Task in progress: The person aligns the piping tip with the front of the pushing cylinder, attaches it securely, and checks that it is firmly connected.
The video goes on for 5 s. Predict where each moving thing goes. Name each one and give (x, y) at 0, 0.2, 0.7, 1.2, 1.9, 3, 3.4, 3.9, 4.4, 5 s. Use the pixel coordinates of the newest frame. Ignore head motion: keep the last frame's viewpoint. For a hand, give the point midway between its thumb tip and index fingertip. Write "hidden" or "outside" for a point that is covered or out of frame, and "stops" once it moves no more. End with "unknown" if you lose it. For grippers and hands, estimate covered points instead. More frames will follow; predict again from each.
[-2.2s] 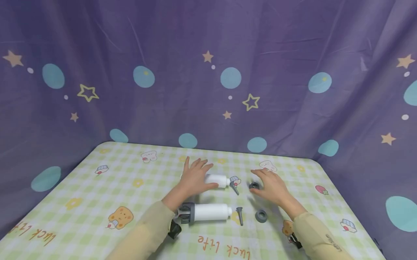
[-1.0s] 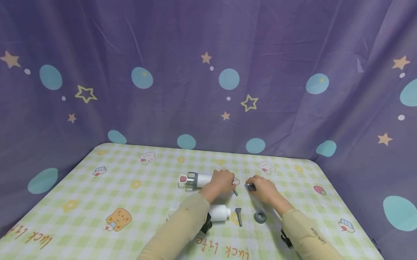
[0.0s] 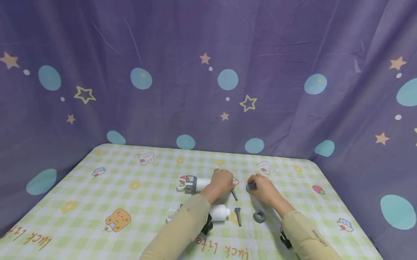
long gray piping tip: (234, 194) (234, 193) (236, 188) (235, 179) (232, 172) (233, 173) (233, 173) (234, 173) (234, 174) (236, 178)
gray screw ring: (251, 186) (251, 186) (249, 184) (246, 181) (239, 176) (235, 174) (235, 173) (234, 173) (234, 174) (235, 178)
left hand: (227, 186) (228, 186) (230, 181) (227, 173) (222, 167) (225, 171) (226, 173) (228, 175) (226, 175) (219, 178)
right hand: (245, 187) (245, 187) (243, 183) (240, 180) (234, 176) (229, 174) (228, 173) (228, 173) (229, 174) (230, 178)

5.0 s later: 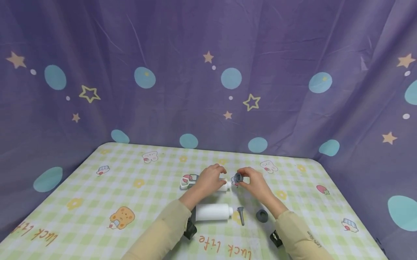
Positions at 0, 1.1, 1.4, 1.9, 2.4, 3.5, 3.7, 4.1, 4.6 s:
white piping cylinder with gray handle: (208, 183) (210, 182) (210, 180) (207, 174) stops
right hand: (233, 177) (229, 182) (228, 179) (227, 175) (228, 173) (231, 169) (230, 170) stops

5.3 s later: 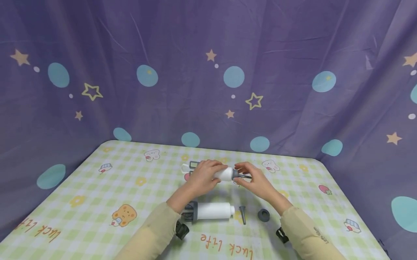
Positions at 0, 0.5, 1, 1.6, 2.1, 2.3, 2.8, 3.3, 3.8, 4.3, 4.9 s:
white piping cylinder with gray handle: (209, 172) (208, 172) (208, 172) (208, 173) (208, 173) (207, 173) (208, 173) (208, 176) (208, 178) stops
long gray piping tip: (245, 176) (244, 176) (244, 176) (243, 176) (242, 176) (242, 176) (243, 177) (240, 179) (239, 179) (238, 183) (239, 184)
gray screw ring: (235, 174) (234, 175) (234, 175) (233, 176) (233, 176) (233, 175) (233, 175) (232, 178) (231, 179) (231, 183) (231, 184)
right hand: (229, 172) (228, 175) (229, 171) (229, 170) (228, 176) (227, 175) (230, 175) (227, 174) (225, 178) (225, 181) (230, 180)

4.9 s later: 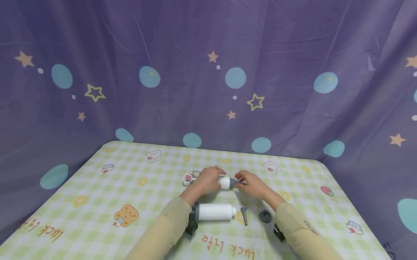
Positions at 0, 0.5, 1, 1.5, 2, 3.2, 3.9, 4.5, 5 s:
long gray piping tip: (244, 216) (244, 216) (244, 216) (245, 217) (245, 218) (235, 183) (225, 171) (224, 174) (228, 178)
gray screw ring: (265, 217) (265, 217) (265, 217) (264, 216) (263, 214) (246, 192) (234, 177) (230, 178) (230, 179)
left hand: (219, 180) (232, 188) (240, 206) (241, 213) (241, 211) (225, 181) (215, 170) (215, 174) (219, 179)
right hand: (231, 181) (248, 187) (252, 205) (254, 217) (253, 216) (239, 193) (229, 178) (224, 179) (223, 180)

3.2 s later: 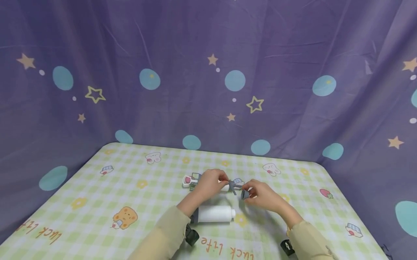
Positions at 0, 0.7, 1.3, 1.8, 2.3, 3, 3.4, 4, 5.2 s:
white piping cylinder with gray handle: (208, 214) (208, 214) (208, 214) (208, 214) (208, 214) (208, 214) (207, 214) (206, 208) (206, 188)
long gray piping tip: (235, 185) (224, 173) (224, 176) (227, 180) (230, 181) (240, 193) (246, 202) (245, 203) (244, 188)
gray screw ring: (245, 194) (233, 179) (229, 180) (229, 181) (230, 181) (238, 193) (242, 202) (239, 202) (234, 187)
left hand: (224, 183) (214, 172) (214, 176) (218, 181) (221, 183) (220, 207) (218, 216) (216, 210) (217, 188)
right hand: (238, 195) (228, 180) (223, 180) (223, 182) (223, 182) (232, 192) (235, 202) (232, 202) (227, 188)

